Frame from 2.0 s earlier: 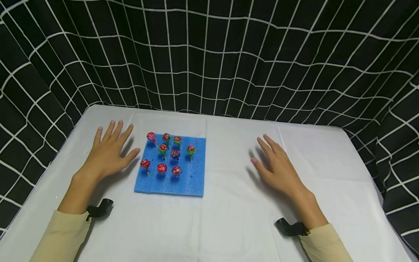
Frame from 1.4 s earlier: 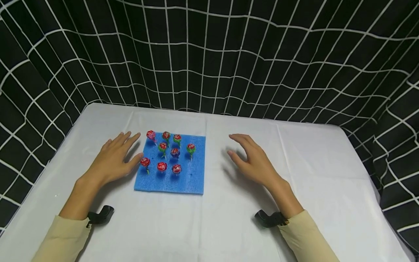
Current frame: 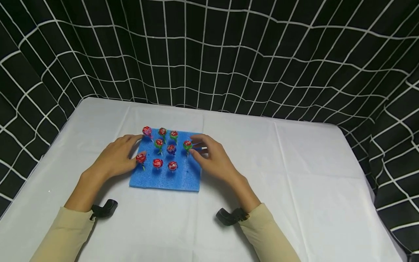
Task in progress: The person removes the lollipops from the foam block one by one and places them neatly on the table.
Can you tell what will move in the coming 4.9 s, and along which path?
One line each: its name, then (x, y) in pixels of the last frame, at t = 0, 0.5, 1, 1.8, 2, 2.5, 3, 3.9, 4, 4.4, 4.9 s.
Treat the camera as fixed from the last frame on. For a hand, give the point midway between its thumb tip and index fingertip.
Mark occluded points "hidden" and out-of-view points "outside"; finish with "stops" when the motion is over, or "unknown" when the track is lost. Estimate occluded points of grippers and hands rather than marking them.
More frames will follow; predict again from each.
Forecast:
green-wrapped lollipop: (187, 145) (186, 145) (185, 146) (187, 141) (187, 140) (198, 141) (217, 148) (217, 159) (216, 158) (209, 158) (209, 158)
right hand: (201, 144) (196, 145) (196, 145) (198, 141) (198, 141) (209, 143) (226, 150) (226, 158) (225, 157) (225, 156) (226, 151)

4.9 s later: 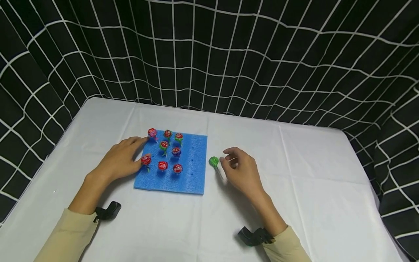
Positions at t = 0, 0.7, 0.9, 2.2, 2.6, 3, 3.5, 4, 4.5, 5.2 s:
purple-wrapped lollipop: (176, 151) (176, 151) (176, 151) (176, 151) (175, 149) (176, 149) (177, 145) (198, 146) (213, 149) (231, 158)
right hand: (231, 154) (226, 151) (216, 152) (189, 149) (187, 149) (190, 147) (190, 144) (208, 146) (222, 149) (237, 157)

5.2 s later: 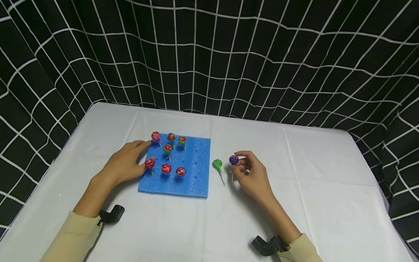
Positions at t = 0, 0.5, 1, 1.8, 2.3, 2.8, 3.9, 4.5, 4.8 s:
right hand: (240, 159) (240, 161) (238, 160) (243, 157) (232, 154) (216, 158) (193, 170) stops

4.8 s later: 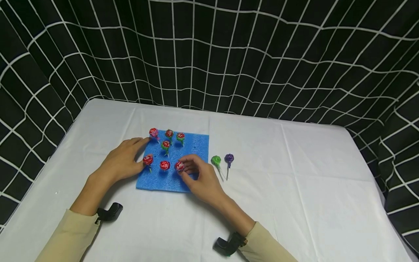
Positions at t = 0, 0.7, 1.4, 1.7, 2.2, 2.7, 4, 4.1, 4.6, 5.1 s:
purple-wrapped lollipop: (179, 167) (195, 155) (213, 152) (223, 152) (240, 150) (240, 157) stops
right hand: (191, 165) (206, 156) (223, 153) (231, 153) (247, 153) (248, 157) (248, 157) (248, 157) (249, 155) (239, 154)

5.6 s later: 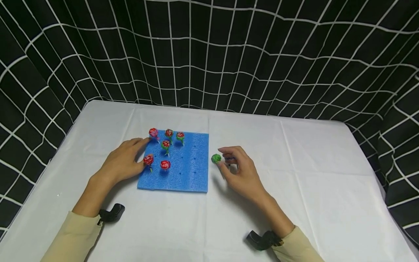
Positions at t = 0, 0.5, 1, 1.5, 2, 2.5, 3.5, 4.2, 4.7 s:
right hand: (227, 155) (211, 155) (193, 156) (184, 161) (178, 164) stops

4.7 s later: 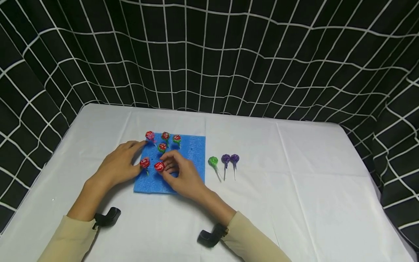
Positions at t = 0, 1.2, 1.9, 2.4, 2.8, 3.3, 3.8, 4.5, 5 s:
red-wrapped lollipop: (159, 167) (174, 159) (191, 156) (206, 151) (214, 148) (227, 147) (239, 148) (246, 153) (246, 154)
right hand: (175, 164) (188, 158) (203, 156) (216, 153) (223, 150) (235, 149) (245, 150) (253, 155) (252, 156)

